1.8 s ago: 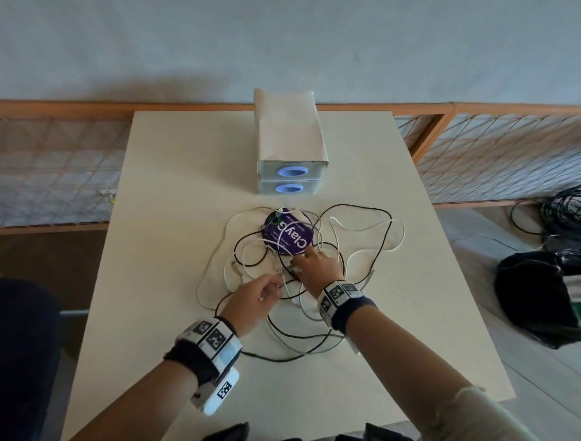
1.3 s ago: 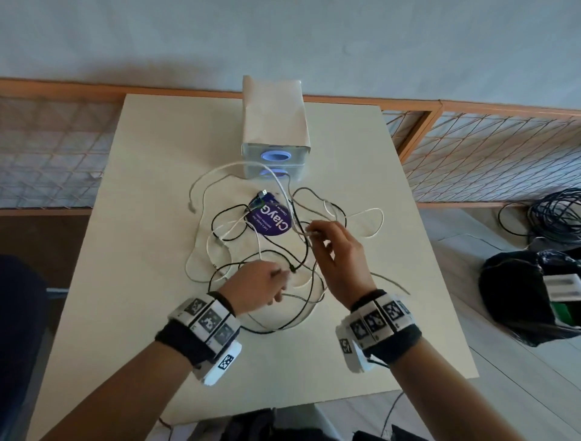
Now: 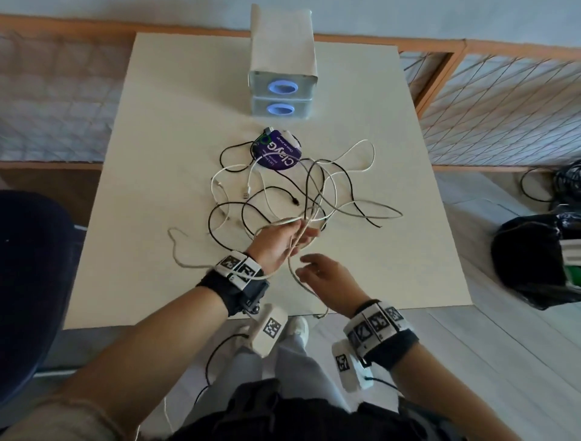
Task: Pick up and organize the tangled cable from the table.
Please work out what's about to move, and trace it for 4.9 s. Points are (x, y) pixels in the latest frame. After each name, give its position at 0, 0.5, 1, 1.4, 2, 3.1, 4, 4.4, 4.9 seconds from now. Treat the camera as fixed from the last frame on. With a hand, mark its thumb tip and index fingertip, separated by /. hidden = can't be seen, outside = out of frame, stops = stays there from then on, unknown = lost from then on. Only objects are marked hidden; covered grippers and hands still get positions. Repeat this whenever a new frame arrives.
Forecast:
bunch of black and white cables: (290, 200) (285, 193) (276, 201) (287, 204) (288, 217) (288, 219) (290, 210) (284, 219) (276, 215)
left hand: (301, 219)/(311, 224) (284, 190)/(290, 193) (280, 213)/(291, 220) (279, 212)/(278, 227) (338, 323)/(334, 309) (267, 279)/(272, 271) (283, 212)/(291, 208) (291, 244)/(306, 245) (250, 259)/(261, 267)
right hand: (298, 269)/(296, 265) (285, 326)/(278, 333) (283, 285)/(272, 286) (320, 328)/(309, 336) (332, 220)/(324, 222) (305, 270)/(316, 265) (323, 358)/(313, 363) (284, 268)/(279, 265) (286, 271)/(284, 265)

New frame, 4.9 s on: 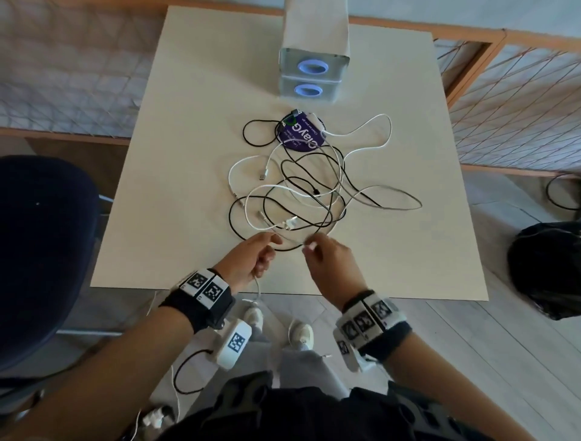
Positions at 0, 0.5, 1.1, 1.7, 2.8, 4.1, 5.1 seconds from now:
bunch of black and white cables: (300, 193) (298, 192) (305, 189) (306, 195) (325, 208) (318, 206) (316, 206)
left hand: (270, 234)/(281, 243) (252, 227)/(254, 230) (306, 220)/(314, 233) (296, 227)/(287, 234) (341, 231)/(352, 249) (337, 212)/(342, 210) (338, 203)/(343, 198)
right hand: (306, 248)/(304, 242) (290, 230)/(286, 228) (322, 221)/(320, 210) (309, 216)/(303, 223) (350, 218)/(343, 228) (337, 267)/(325, 273) (331, 275)/(340, 285)

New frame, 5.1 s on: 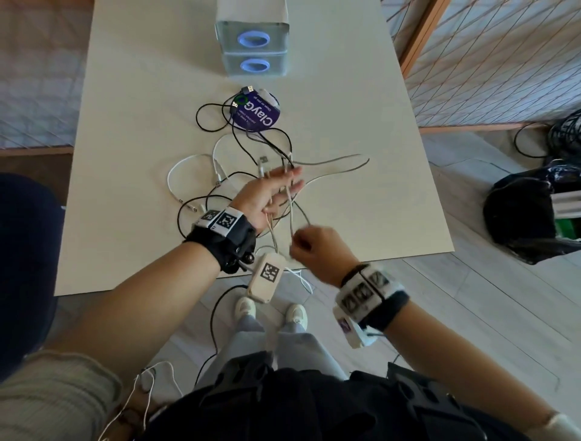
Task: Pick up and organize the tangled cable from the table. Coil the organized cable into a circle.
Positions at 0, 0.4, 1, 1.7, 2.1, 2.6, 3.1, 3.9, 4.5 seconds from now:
bunch of black and white cables: (268, 180) (265, 180) (265, 182) (264, 179) (258, 182) (219, 198) (205, 187) (250, 189) (270, 208)
left hand: (290, 174)/(293, 168) (293, 189)/(297, 189) (295, 196)/(299, 192) (275, 158)/(279, 156) (269, 181)/(282, 188) (196, 198)/(197, 210) (166, 178)/(170, 202) (263, 175)/(250, 203) (285, 200)/(299, 212)
right hand: (293, 247)/(302, 255) (298, 206)/(291, 214) (291, 208)/(287, 219) (307, 282)/(308, 277) (291, 260)/(282, 264) (235, 216)/(233, 219) (198, 194)/(194, 195) (263, 215)/(261, 236) (315, 256)/(307, 266)

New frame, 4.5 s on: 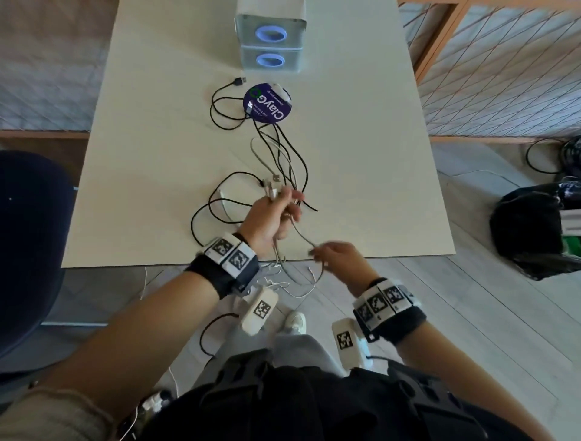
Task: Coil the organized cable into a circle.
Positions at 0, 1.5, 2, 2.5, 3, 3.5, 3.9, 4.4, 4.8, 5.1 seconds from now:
bunch of black and white cables: (275, 195) (279, 200) (283, 199) (268, 181) (279, 196) (286, 196) (270, 210) (257, 214) (248, 189) (267, 199)
left hand: (290, 188)/(302, 200) (286, 204)/(281, 212) (287, 190)/(297, 204) (263, 156)/(274, 158) (284, 177)/(295, 178) (286, 180)/(296, 187) (271, 200)/(264, 210) (256, 218)/(266, 226) (247, 177)/(238, 202) (271, 210)/(268, 227)
right hand: (316, 246)/(307, 255) (316, 256)/(308, 254) (308, 212)/(298, 222) (306, 257)/(297, 264) (293, 217)/(288, 221) (344, 229)/(338, 228) (331, 288)/(325, 280) (292, 229)/(285, 231) (295, 169)/(281, 152) (286, 176)/(280, 172)

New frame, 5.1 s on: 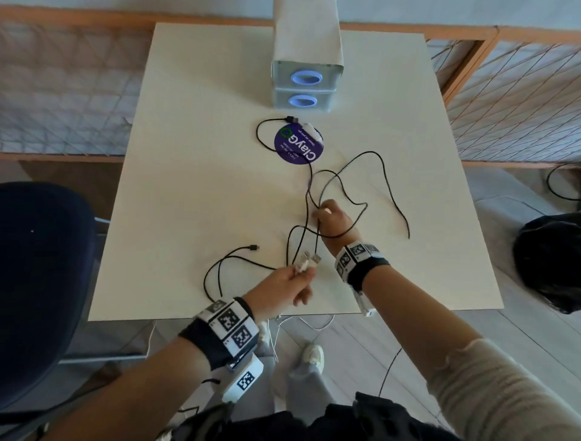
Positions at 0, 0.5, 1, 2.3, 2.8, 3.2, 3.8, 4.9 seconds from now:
bunch of black and white cables: (304, 250) (307, 242) (344, 280) (309, 241) (310, 274) (303, 261) (318, 261) (282, 257)
left hand: (315, 269)/(312, 288) (312, 236)/(320, 240) (346, 275)/(353, 301) (317, 223)/(328, 230) (326, 280)/(322, 301) (305, 245)/(323, 254) (325, 250)/(335, 258) (290, 249)/(288, 268)
right hand: (321, 222)/(314, 216) (345, 301)/(336, 295) (397, 317)/(374, 325) (362, 344)/(345, 342) (318, 272)/(304, 277) (341, 253)/(348, 236) (328, 286)/(329, 271) (337, 299)/(331, 293)

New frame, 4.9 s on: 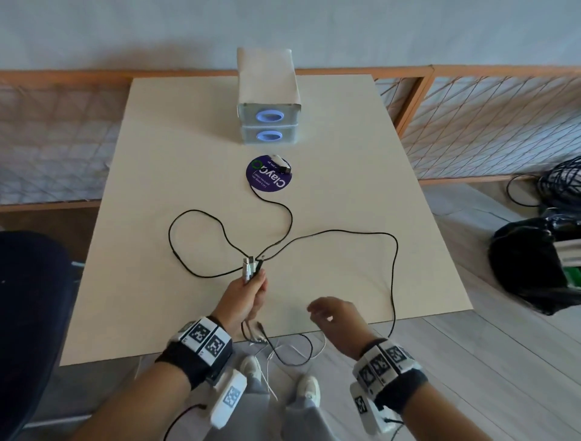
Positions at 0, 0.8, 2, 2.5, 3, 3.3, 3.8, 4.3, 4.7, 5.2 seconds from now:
bunch of black and white cables: (256, 277) (243, 279) (282, 359) (264, 415) outside outside (328, 398) (347, 367) (345, 366) (310, 371)
left hand: (263, 269)/(263, 287) (240, 251)/(247, 253) (287, 333)/(301, 343) (292, 363)/(288, 385) (286, 385)/(303, 399) (301, 358)/(302, 362) (317, 304)/(346, 308) (360, 299)/(366, 293) (334, 286)/(354, 283) (333, 293)/(334, 293)
right hand: (313, 314)/(307, 309) (295, 259)/(290, 247) (302, 321)/(301, 320) (291, 357)/(289, 358) (264, 394)/(250, 362) (278, 382)/(264, 345) (321, 330)/(312, 304) (356, 302)/(345, 274) (339, 303)/(331, 276) (322, 301)/(303, 271)

